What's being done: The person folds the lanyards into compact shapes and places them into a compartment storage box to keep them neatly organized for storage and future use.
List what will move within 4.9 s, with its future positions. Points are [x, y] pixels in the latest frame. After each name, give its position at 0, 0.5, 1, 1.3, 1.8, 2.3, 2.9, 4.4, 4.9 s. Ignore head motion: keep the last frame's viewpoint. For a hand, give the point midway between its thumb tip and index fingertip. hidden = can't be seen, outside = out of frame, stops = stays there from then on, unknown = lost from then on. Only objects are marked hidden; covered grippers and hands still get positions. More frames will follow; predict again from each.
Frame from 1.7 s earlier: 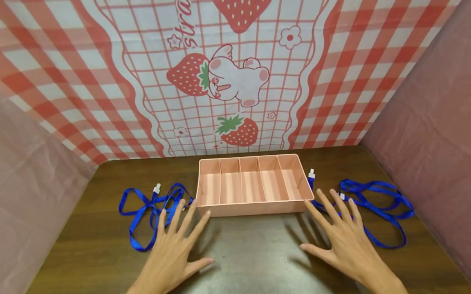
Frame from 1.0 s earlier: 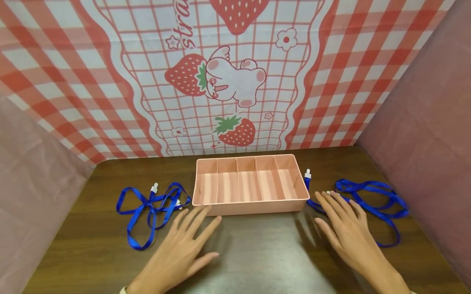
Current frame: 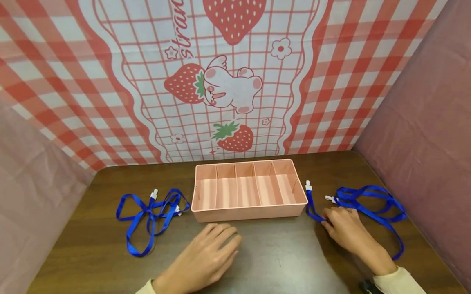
blue lanyard with white clip: [353, 219] [350, 241] [327, 243] [312, 245] [292, 244] [275, 247] [261, 237] [240, 220] [244, 222]
left hand: [244, 244] [253, 238] [269, 238] [288, 237] [283, 250] [253, 247] [229, 234] [172, 221] [174, 221]
right hand: [327, 223] [324, 227] [314, 234] [307, 242] [297, 246] [295, 250] [296, 239] [335, 223] [338, 220]

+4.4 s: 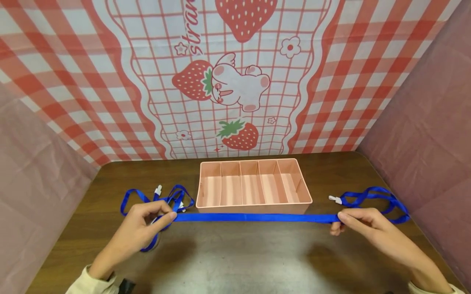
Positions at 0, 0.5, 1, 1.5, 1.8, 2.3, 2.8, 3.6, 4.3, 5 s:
blue lanyard with white clip: [250, 217] [253, 219] [252, 223] [250, 230] [243, 237] [242, 232] [242, 241] [254, 247] [260, 251] [262, 246]
left hand: [179, 217] [181, 217] [172, 222] [160, 234] [143, 254] [146, 232] [161, 227] [223, 243] [266, 250] [265, 252]
right hand: [341, 222] [344, 220] [351, 225] [351, 223] [349, 224] [343, 227] [341, 237] [311, 241] [281, 241] [274, 243]

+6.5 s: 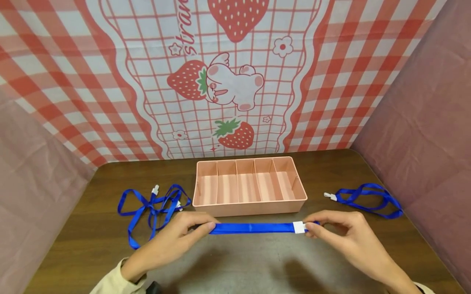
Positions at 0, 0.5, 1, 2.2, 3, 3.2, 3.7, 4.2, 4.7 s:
blue lanyard with white clip: [258, 228] [257, 231] [253, 239] [256, 241] [254, 233] [252, 238] [250, 235] [255, 232] [253, 236]
left hand: [223, 226] [220, 228] [205, 252] [244, 234] [258, 227] [259, 228] [259, 232] [258, 229] [260, 239]
right hand: [310, 226] [312, 226] [307, 227] [292, 233] [266, 231] [265, 231] [266, 229] [266, 229] [270, 229]

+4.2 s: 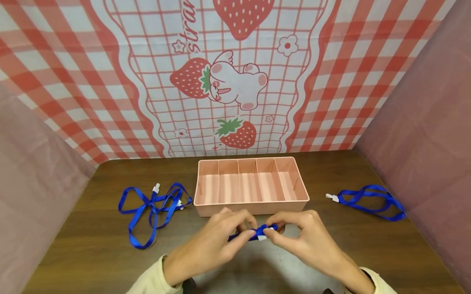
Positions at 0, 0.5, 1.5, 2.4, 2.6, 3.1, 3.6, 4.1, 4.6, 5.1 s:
blue lanyard with white clip: [258, 233] [255, 237] [261, 237] [265, 238] [266, 239] [267, 240] [267, 253] [267, 247] [261, 235] [261, 231]
left hand: [261, 230] [262, 240] [257, 240] [253, 250] [252, 253] [255, 243] [258, 273] [269, 257] [271, 231] [272, 231]
right hand: [268, 230] [273, 231] [282, 233] [290, 231] [291, 232] [290, 233] [285, 238] [277, 238] [273, 232] [275, 227]

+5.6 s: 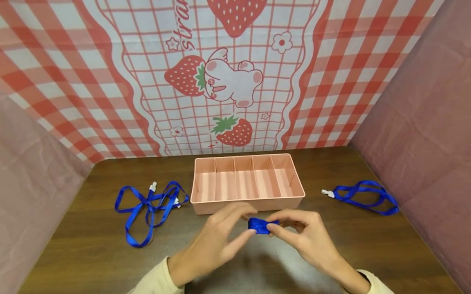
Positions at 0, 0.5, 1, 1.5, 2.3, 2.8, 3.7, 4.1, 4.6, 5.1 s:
blue lanyard with white clip: [260, 226] [280, 213] [295, 184] [282, 175] [284, 182] stops
blue lanyard with white clip: [364, 197] [364, 197] [364, 197] [364, 197] [364, 197] [368, 197] [342, 223] [319, 232] [295, 208] [295, 194]
left hand: [256, 218] [201, 191] [201, 190] [201, 191] [208, 194] [247, 212] [303, 218] [299, 216] [294, 230] [228, 229]
right hand: [273, 224] [293, 212] [307, 186] [288, 172] [333, 183] [338, 196] [310, 223] [290, 220] [297, 194] [369, 169]

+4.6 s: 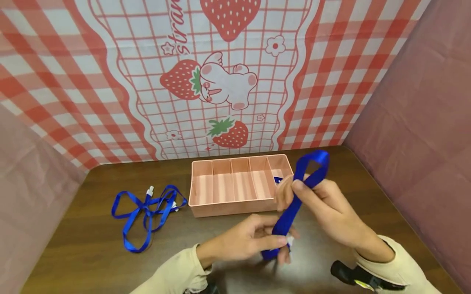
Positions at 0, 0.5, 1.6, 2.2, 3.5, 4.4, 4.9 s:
blue lanyard with white clip: [293, 208] [299, 196] [265, 237] [271, 244] [259, 233] [261, 238] [260, 258]
left hand: [292, 229] [227, 231] [231, 232] [248, 229] [234, 234] [238, 232] [232, 235]
right hand: [294, 194] [363, 167] [320, 224] [244, 241] [243, 232] [255, 233] [256, 252]

